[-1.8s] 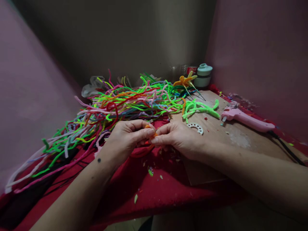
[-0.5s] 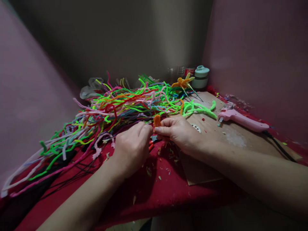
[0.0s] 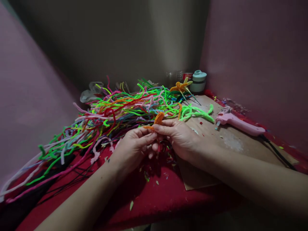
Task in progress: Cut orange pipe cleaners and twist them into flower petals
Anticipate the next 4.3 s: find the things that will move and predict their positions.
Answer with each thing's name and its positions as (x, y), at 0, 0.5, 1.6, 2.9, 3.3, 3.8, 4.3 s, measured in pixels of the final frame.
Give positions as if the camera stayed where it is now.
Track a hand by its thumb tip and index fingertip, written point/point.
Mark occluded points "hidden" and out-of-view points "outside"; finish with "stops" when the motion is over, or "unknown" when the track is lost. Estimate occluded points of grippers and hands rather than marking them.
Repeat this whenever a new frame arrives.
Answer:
orange pipe cleaner petal: (158, 119) (155, 121) (146, 128) (145, 128) (146, 131) (149, 134) (147, 132)
left hand: (160, 135)/(159, 137) (156, 134)/(152, 129) (154, 131)/(151, 138) (152, 134)/(151, 134) (153, 136)/(151, 140) (151, 134)/(150, 139) (136, 119)/(140, 127)
right hand: (151, 127)/(151, 129) (151, 129)/(154, 135) (154, 135)/(152, 136) (149, 142)/(154, 148) (148, 145)/(155, 151) (151, 148)/(156, 152) (146, 143)/(154, 146)

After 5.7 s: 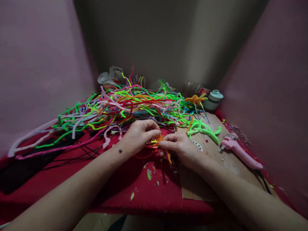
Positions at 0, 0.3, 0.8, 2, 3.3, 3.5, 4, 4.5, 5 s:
orange pipe cleaner petal: (160, 138) (161, 138) (162, 132) (167, 127) (168, 133) (168, 133) (167, 133) (166, 133) (168, 137)
left hand: (162, 133)/(160, 136) (162, 132)/(160, 136) (165, 136)/(162, 140) (164, 134)/(162, 137) (170, 139)/(167, 140) (169, 137)/(165, 141) (166, 137)/(164, 139) (167, 137)/(163, 136) (165, 140)/(169, 142)
right hand: (158, 143)/(162, 150) (159, 144)/(165, 151) (163, 142)/(168, 147) (168, 132)/(170, 138) (170, 129)/(169, 132) (171, 127)/(170, 133) (170, 127)/(171, 137) (166, 135)/(168, 136) (167, 137)/(169, 140)

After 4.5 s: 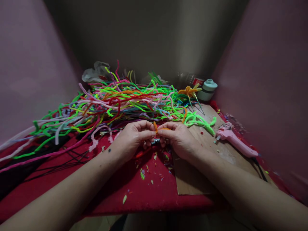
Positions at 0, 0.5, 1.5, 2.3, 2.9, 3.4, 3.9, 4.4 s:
orange pipe cleaner petal: (156, 130) (159, 134) (159, 133) (158, 132) (160, 135) (157, 117) (187, 106) (182, 113)
left hand: (158, 134)/(155, 133) (156, 137)/(161, 139) (156, 135)/(154, 136) (153, 138)/(151, 141) (163, 139)/(154, 151) (157, 125)/(152, 129) (183, 111)/(181, 117) (174, 119)/(174, 122)
right hand: (157, 132)/(160, 132) (158, 134)/(160, 137) (161, 134)/(163, 134) (160, 132)/(163, 134) (160, 134)/(159, 138) (163, 122)/(162, 123) (152, 146)/(160, 151) (152, 146)/(161, 154)

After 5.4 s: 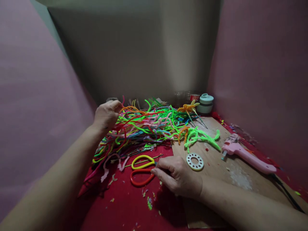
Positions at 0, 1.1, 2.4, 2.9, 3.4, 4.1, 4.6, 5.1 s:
long orange pipe cleaner: (128, 109) (98, 68) (171, 133) (164, 139) (164, 135) (164, 130) (167, 131) (174, 136)
left hand: (120, 108)/(123, 109) (86, 76)/(85, 74) (161, 147)/(160, 150) (152, 147)/(154, 147) (150, 143)/(150, 141) (145, 138)/(145, 142) (155, 146)/(158, 147) (160, 155)/(161, 160)
right hand: (153, 172)/(165, 180) (155, 170)/(165, 179) (173, 129)/(167, 136) (174, 129)/(171, 131) (177, 126)/(177, 129) (185, 122)/(184, 123) (170, 132)/(171, 132) (165, 140)/(165, 146)

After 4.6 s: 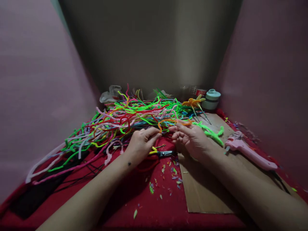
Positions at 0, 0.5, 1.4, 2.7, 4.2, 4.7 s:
long orange pipe cleaner: (172, 121) (180, 127) (188, 122) hidden hidden hidden
orange pipe cleaner petal: hidden hidden hidden hidden (140, 109) (147, 109)
left hand: (160, 136)/(161, 137) (164, 144)/(164, 150) (141, 126)/(142, 125) (148, 133)/(146, 126) (141, 130)/(143, 126) (144, 129)/(145, 124)
right hand: (176, 123)/(176, 123) (171, 130)/(169, 136) (174, 130)/(172, 134) unknown

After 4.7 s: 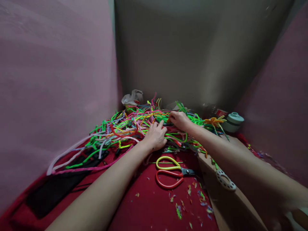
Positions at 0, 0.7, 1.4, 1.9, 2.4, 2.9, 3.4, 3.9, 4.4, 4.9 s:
orange pipe cleaner petal: (169, 118) (172, 114) (177, 118) (191, 145) (221, 145) (217, 146) (216, 145) (216, 143) (216, 143) (220, 143)
left hand: (165, 138)/(165, 133) (164, 139)/(165, 133) (175, 128)/(171, 132) (187, 146)/(182, 156) (188, 154)/(184, 159) (187, 157)/(181, 164) (186, 158)/(181, 164) stops
right hand: (171, 118)/(168, 119) (175, 112)/(176, 112) (182, 113)/(182, 114) (197, 143)/(196, 147) (226, 145)/(227, 145) (229, 146)/(222, 140) (220, 143)/(213, 141) (222, 143)/(215, 140) (221, 145)/(214, 139) (230, 144)/(220, 137)

